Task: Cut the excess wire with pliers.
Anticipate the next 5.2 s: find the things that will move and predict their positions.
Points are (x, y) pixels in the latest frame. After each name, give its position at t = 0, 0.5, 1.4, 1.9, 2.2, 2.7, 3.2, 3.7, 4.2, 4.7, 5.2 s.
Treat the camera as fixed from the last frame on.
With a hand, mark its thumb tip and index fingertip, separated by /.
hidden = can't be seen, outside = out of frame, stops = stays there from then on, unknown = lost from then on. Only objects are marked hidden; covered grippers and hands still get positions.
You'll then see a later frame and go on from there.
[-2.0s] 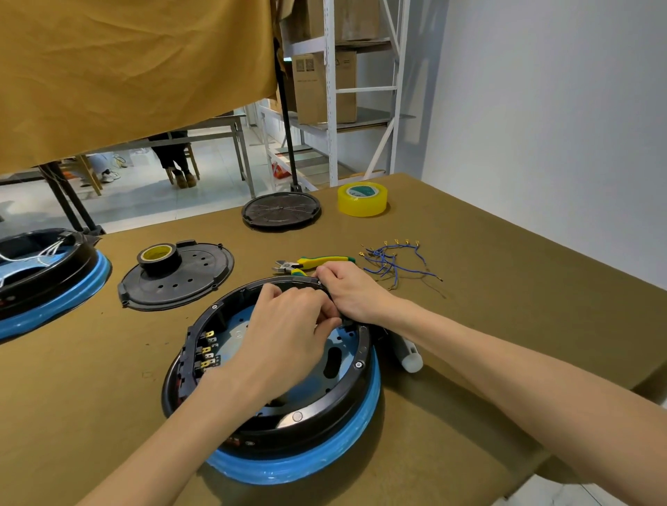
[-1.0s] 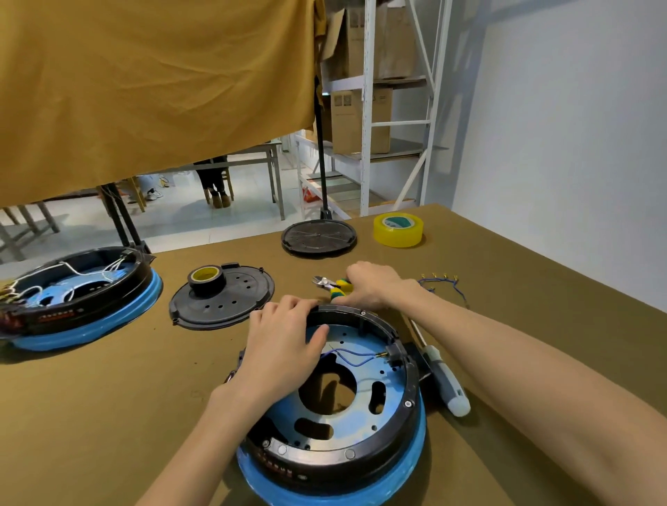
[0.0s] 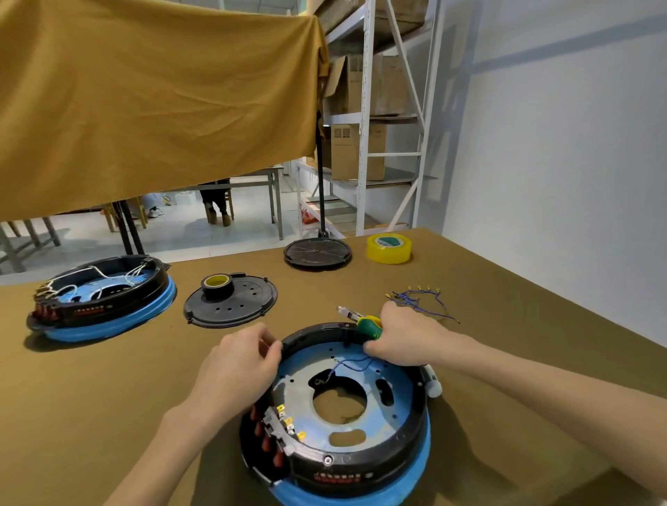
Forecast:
round black and blue device casing: (336, 412) (312, 380) (329, 392) (334, 388) (334, 388) (333, 388) (334, 388) (333, 389) (332, 392) stops
yellow and green pliers: (367, 324) (338, 297) (330, 309) (318, 336) (320, 336) (319, 336) (319, 338) (318, 339) (322, 343) (326, 344) (328, 345)
short blue wire with brass terminal: (352, 360) (309, 336) (305, 351) hidden hidden hidden hidden hidden hidden hidden hidden
short blue wire with brass terminal: (354, 369) (300, 340) (302, 355) hidden hidden hidden hidden hidden hidden hidden hidden
left hand: (281, 335)/(281, 339) (247, 337)/(250, 343) (255, 340)/(266, 330) (259, 345)/(264, 330) (260, 345)/(268, 331) (260, 344)/(268, 333) (258, 344)/(268, 329) (257, 344)/(269, 330) (258, 346)/(277, 323) (258, 345)/(281, 324) (259, 346)/(282, 324)
right hand: (360, 343)/(385, 330) (326, 312)/(350, 296) (329, 325)/(336, 298) (305, 353)/(325, 324) (305, 352)/(325, 321) (303, 353)/(322, 317) (308, 354)/(333, 333) (310, 356)/(333, 331) (312, 360)/(336, 335) (311, 360)/(339, 337) (315, 363)/(343, 340)

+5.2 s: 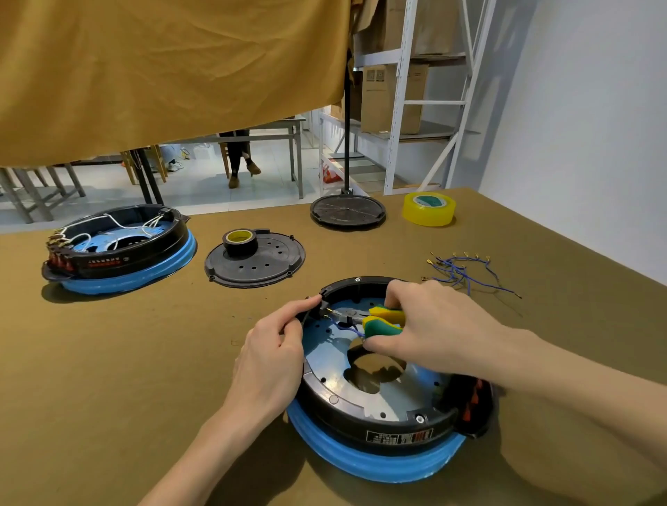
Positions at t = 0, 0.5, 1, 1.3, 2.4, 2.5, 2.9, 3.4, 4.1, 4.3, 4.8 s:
yellow and green pliers: (377, 320) (366, 317) (368, 319) (368, 321) (375, 338) (380, 338) (380, 335) (378, 328) (382, 324) (379, 325) (377, 327)
right hand: (358, 339)/(390, 313) (349, 329)/(380, 304) (354, 331)/(384, 310) (356, 333)/(384, 310) (363, 349)/(392, 324) (369, 349)/(398, 324) (365, 346)/(398, 321) (361, 341)/(393, 314) (368, 337)/(397, 316) (364, 339)/(392, 308) (366, 340)/(383, 302)

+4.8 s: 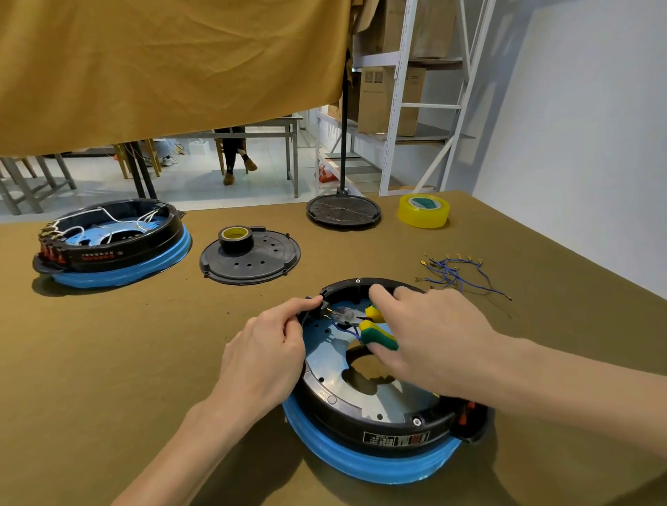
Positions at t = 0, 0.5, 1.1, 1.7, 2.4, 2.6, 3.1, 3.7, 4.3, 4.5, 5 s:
yellow and green pliers: (371, 324) (376, 323) (380, 326) (398, 316) (382, 271) (385, 272) (396, 275) stops
left hand: (289, 309)/(316, 289) (291, 310)/(318, 289) (291, 311)/(320, 289) (294, 313)/(324, 294) (296, 311)/(322, 296) (305, 316)/(321, 295) stops
right hand: (360, 338)/(378, 301) (364, 337)/(396, 316) (366, 333)/(396, 320) (383, 332)/(409, 306) (369, 271)/(391, 275) (358, 259)/(363, 270) (333, 310)/(343, 319) (339, 315)/(346, 327) (340, 317)/(344, 329) (335, 311)/(345, 320) (338, 322)/(346, 338)

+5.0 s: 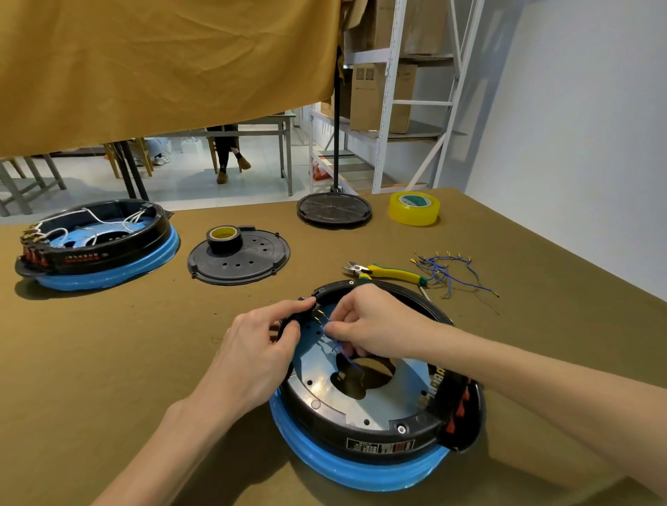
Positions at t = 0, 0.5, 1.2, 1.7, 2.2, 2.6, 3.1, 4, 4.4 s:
short blue wire with brass terminal: (330, 327) (332, 322) (328, 321) (333, 320) (392, 280) (421, 260) hidden hidden hidden
short blue wire with brass terminal: (340, 349) (340, 349) (340, 349) (340, 349) (340, 349) (340, 349) (332, 304) hidden hidden
right hand: (325, 322)/(332, 338) (334, 319)/(337, 332) (316, 337)/(340, 343) (333, 326)/(346, 338) (409, 258)/(410, 274) (427, 255)/(435, 262) (316, 309)/(332, 320) (317, 309)/(329, 318) (315, 312)/(323, 307)

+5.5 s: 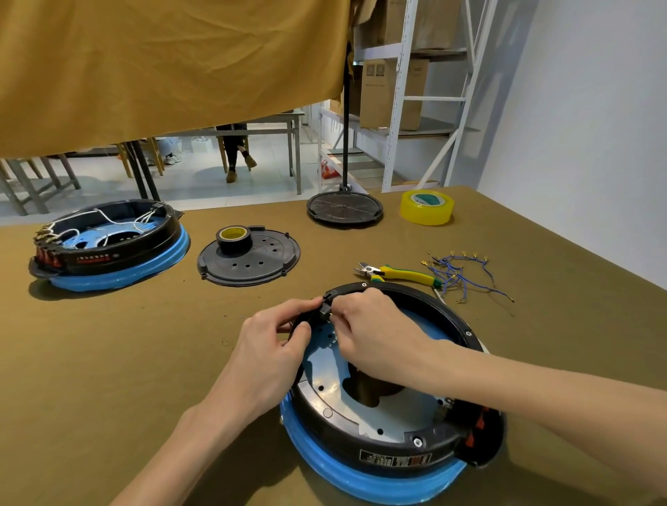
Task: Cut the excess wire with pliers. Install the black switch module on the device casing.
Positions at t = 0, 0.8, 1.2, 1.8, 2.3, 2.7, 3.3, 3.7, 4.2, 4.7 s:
round black and blue device casing: (381, 389) (378, 376) (377, 375) (377, 376) (362, 381) (354, 358) (339, 359) (330, 364) (324, 370) (325, 414)
left hand: (301, 318)/(320, 292) (297, 314)/(315, 288) (298, 314)/(314, 288) (300, 315)/(312, 287) (298, 307)/(300, 293) (426, 400)/(417, 352) (413, 399)/(403, 351) (419, 373)/(407, 378) (402, 340)/(417, 292) (393, 342)/(380, 308)
right hand: (334, 315)/(348, 332) (345, 335)/(359, 354) (356, 292)/(360, 303) (436, 243)/(432, 255) (417, 304)/(402, 289) (414, 301)/(405, 273) (394, 297)/(390, 278) (398, 308)/(386, 304) (406, 340)/(396, 307) (407, 334)/(387, 305)

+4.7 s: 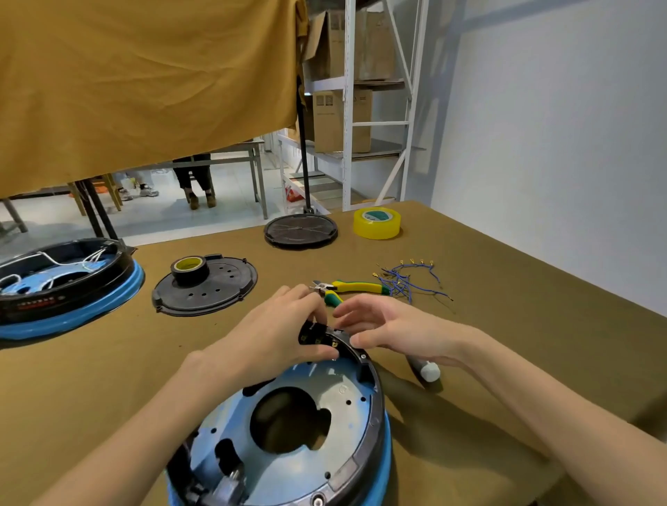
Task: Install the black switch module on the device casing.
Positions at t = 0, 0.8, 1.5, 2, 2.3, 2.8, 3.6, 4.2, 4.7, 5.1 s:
round black and blue device casing: (279, 428) (276, 423) (247, 401) (248, 364) (248, 365) (247, 368) (253, 368) stops
left hand: (339, 350)/(327, 321) (340, 342)/(344, 309) (352, 382)/(322, 376) (274, 405)/(303, 363) (322, 376)/(300, 376) (290, 355)/(283, 376) (304, 368)/(311, 365) (303, 363)/(308, 368) (307, 362)/(314, 363) (308, 363)/(316, 362)
right hand: (352, 342)/(334, 316) (343, 349)/(343, 329) (350, 351)/(335, 343) (325, 359)/(322, 358) (321, 363)/(326, 357) (323, 384)/(324, 375) (310, 386)/(316, 376) (310, 385)/(316, 374) (312, 386)/(316, 380) (311, 386)/(318, 379)

